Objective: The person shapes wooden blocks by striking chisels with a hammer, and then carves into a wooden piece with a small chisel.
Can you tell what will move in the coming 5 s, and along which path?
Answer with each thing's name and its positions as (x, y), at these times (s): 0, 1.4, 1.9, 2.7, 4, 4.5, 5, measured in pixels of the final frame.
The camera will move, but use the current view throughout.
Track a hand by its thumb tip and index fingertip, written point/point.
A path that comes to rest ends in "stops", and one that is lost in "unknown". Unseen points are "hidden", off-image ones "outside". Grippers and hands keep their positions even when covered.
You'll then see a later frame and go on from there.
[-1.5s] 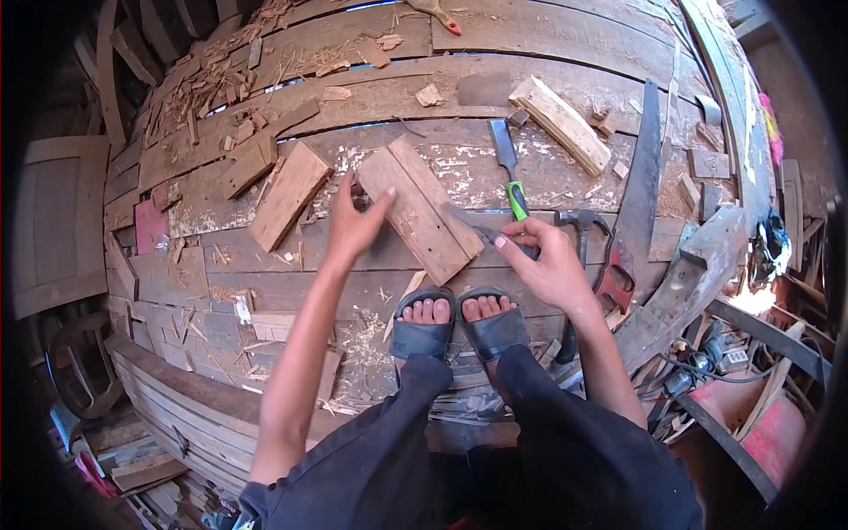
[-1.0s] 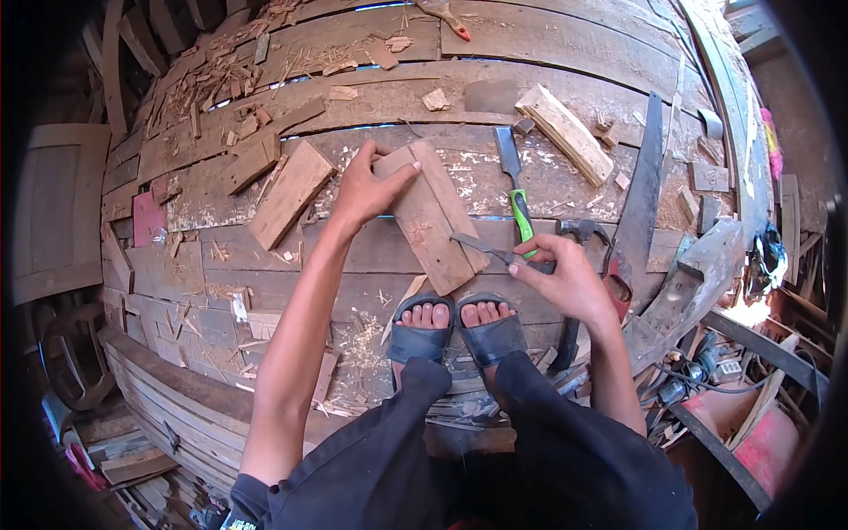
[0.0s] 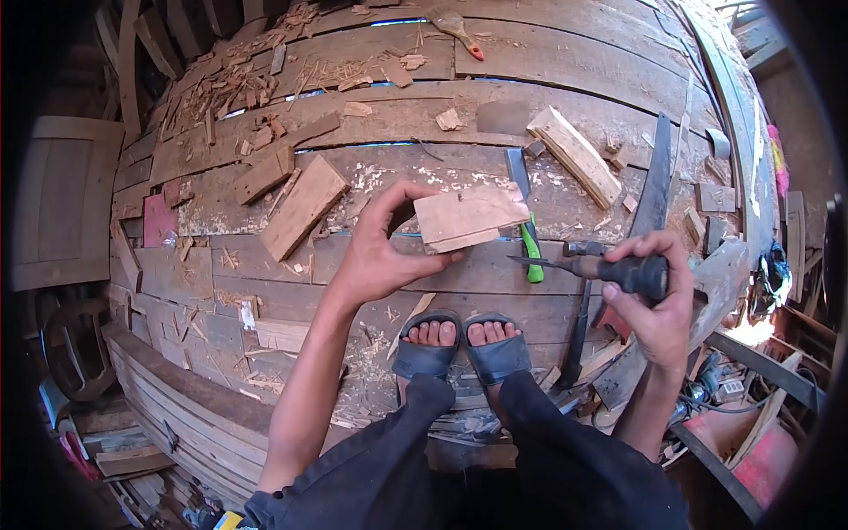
wooden block with a stepped edge: (472, 219) (476, 168) (467, 159) (474, 170) (440, 219) (491, 207) (504, 204)
small black-handled chisel: (596, 268) (548, 257) (506, 202) (543, 201) (587, 236) (598, 231) (626, 258)
left hand: (454, 259)/(441, 198) (471, 188)/(446, 136) (470, 185)/(444, 137) (473, 193)/(441, 144) (400, 260)/(400, 148) (481, 192)/(446, 170) (540, 135)/(494, 146)
right hand: (607, 289)/(639, 252) (663, 251)/(614, 269) (504, 148)/(502, 181) (583, 149)/(564, 185) (596, 209)/(585, 228) (588, 237)/(568, 243) (668, 268)/(623, 263)

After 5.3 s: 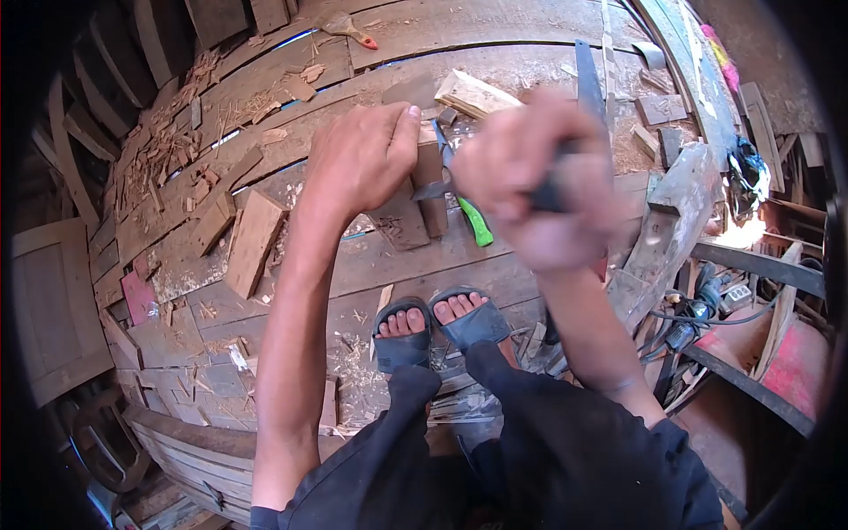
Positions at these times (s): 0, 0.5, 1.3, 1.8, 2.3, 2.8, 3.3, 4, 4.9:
wooden block with a stepped edge: (411, 189) (410, 195) (406, 196) (398, 195) (399, 196) (386, 194) (371, 194) (361, 197) (379, 203)
small black-handled chisel: (497, 191) (484, 194) (514, 184) (464, 208) (441, 201) (451, 216) (435, 232) (436, 215) (438, 211)
left hand: (408, 111)/(395, 134) (406, 119)/(392, 134) (388, 129)/(381, 146) (380, 132)/(370, 138) (388, 139)/(380, 142) (361, 136)/(361, 143) (328, 141)/(334, 143) (313, 143)/(320, 142) (336, 151)/(337, 164)
right hand: (589, 176)/(514, 180) (524, 145)/(500, 172) (764, 229)/(639, 187) (615, 225)/(532, 198) (404, 196)/(432, 206) (457, 213)/(477, 218) (521, 276)/(481, 228) (429, 219)/(450, 215) (472, 206)/(491, 212)

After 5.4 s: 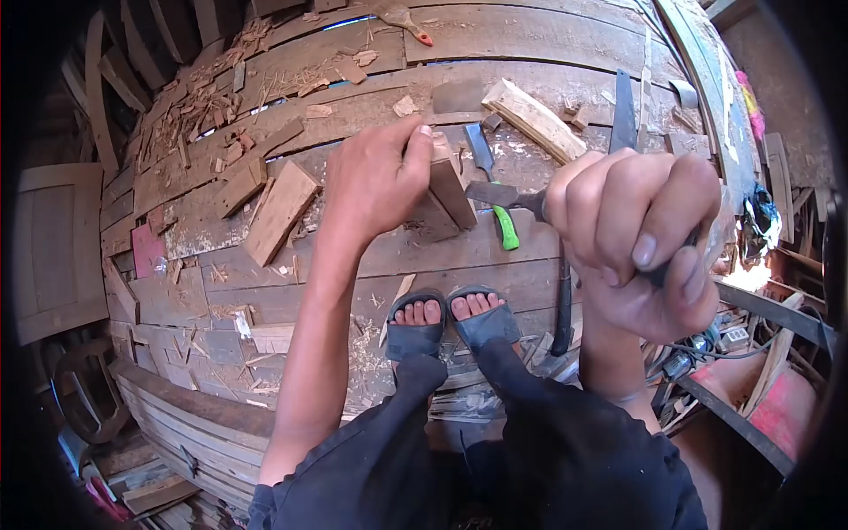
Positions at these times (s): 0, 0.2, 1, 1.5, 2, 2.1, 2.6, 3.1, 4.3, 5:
wooden block with a stepped edge: (440, 188) (430, 183) (417, 184) (413, 188) (418, 191) (413, 178) (437, 190) (426, 190) (371, 213) (414, 224)
small black-handled chisel: (550, 208) (512, 206) (502, 202) (492, 194) (492, 188) (464, 198) (504, 210) (505, 214) (477, 157) (461, 202)
left hand: (423, 127)/(416, 137) (404, 127)/(400, 141) (388, 127)/(385, 142) (379, 134)/(377, 151) (386, 139)/(388, 150) (394, 134)/(390, 142) (419, 138)/(412, 150) (402, 137)/(398, 148) (337, 216)/(310, 197) (408, 281)/(375, 256)
right hand: (641, 244)/(632, 245) (512, 207)/(526, 212) (487, 206)/(500, 206) (509, 188)/(524, 191) (478, 193)/(491, 187) (416, 206)/(429, 192) (466, 225)/(483, 225) (579, 237)/(579, 226) (455, 165)/(462, 142) (470, 222)/(482, 198)

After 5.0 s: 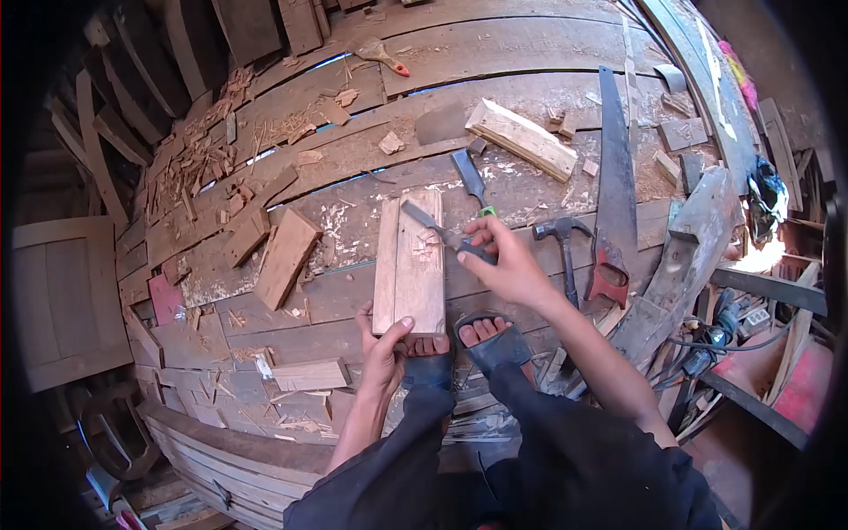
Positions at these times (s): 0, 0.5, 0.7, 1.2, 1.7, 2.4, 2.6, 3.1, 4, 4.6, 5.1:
wooden block with a stepped edge: (409, 262) (421, 270) (420, 270) (426, 267) (424, 267) (422, 268) (422, 263) stops
small black-handled chisel: (450, 237) (478, 272) (482, 286) (478, 296) (471, 301) (476, 296) (470, 295) (468, 293) (457, 297) (467, 290) (481, 287)
left hand: (408, 319)/(377, 296) (427, 322)/(395, 298) (422, 322)/(386, 296) (428, 276)/(426, 251) (422, 268)/(417, 238) (435, 281)/(397, 240) (455, 307)/(399, 256) stops
right hand: (461, 255)/(472, 229) (493, 292)/(486, 265) (499, 307)/(492, 280) (493, 318)/(489, 292) (480, 318)/(471, 299) (485, 319)/(481, 288) (481, 319)/(478, 286) (477, 313)/(478, 280) (468, 307)/(455, 298) (481, 309)/(485, 289) (493, 308)/(498, 289)

